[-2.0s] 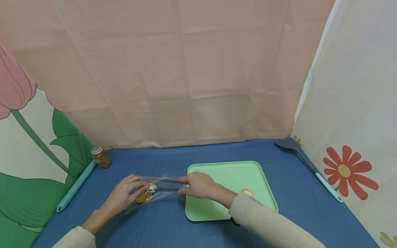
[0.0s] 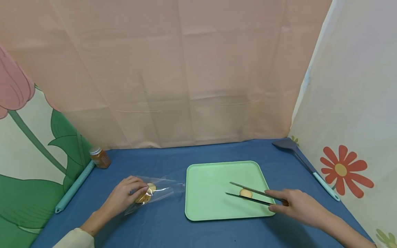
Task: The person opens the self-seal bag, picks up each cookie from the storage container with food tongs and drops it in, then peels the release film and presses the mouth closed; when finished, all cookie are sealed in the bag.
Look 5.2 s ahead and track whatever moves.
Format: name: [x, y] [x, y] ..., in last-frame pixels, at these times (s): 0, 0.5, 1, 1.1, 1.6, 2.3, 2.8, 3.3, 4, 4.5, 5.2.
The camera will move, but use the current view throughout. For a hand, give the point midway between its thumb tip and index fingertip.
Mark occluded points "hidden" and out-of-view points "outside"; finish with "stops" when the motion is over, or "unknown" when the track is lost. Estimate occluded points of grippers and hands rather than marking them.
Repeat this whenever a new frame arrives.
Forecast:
black food tongs: [259, 197] [272, 202] [276, 202] [276, 202] [276, 202] [276, 202] [273, 200] [264, 196] [238, 190] [222, 186] [210, 187]
round golden cookie: [246, 194] [246, 194] [246, 194] [246, 194] [245, 194] [246, 194] [242, 191] [232, 188] [207, 184] [193, 184] [181, 186]
right hand: [262, 202] [275, 207] [280, 208] [280, 208] [280, 208] [280, 208] [276, 206] [265, 200] [240, 192] [225, 189] [211, 190]

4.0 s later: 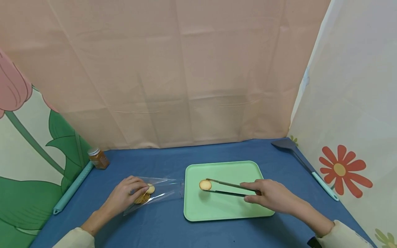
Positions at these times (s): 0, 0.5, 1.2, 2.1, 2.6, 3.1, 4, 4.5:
black food tongs: [236, 190] [221, 186] [208, 187] [184, 188] [176, 189] [171, 189] [170, 189] [183, 188]
round golden cookie: [205, 185] [192, 184] [180, 187] [157, 189] [150, 191] stops
right hand: [239, 192] [223, 189] [210, 190] [187, 190] [178, 192] [171, 191] [172, 191] [188, 190]

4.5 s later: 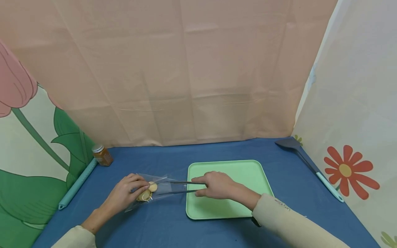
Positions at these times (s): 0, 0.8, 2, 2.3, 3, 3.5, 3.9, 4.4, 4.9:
black food tongs: [185, 187] [250, 184] [298, 182] [299, 182] [297, 185] [297, 186] [298, 193] stops
right hand: [191, 189] [254, 186] [300, 185] [300, 185] [296, 190] [294, 191] [271, 171] [200, 175] [185, 179]

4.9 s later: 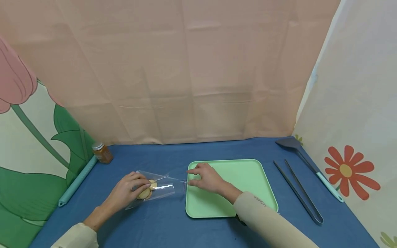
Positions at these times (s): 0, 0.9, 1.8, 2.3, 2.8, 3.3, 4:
left hand: [147, 186] [148, 188] [161, 165] [174, 172] stops
right hand: [185, 178] [179, 181] [177, 172] stops

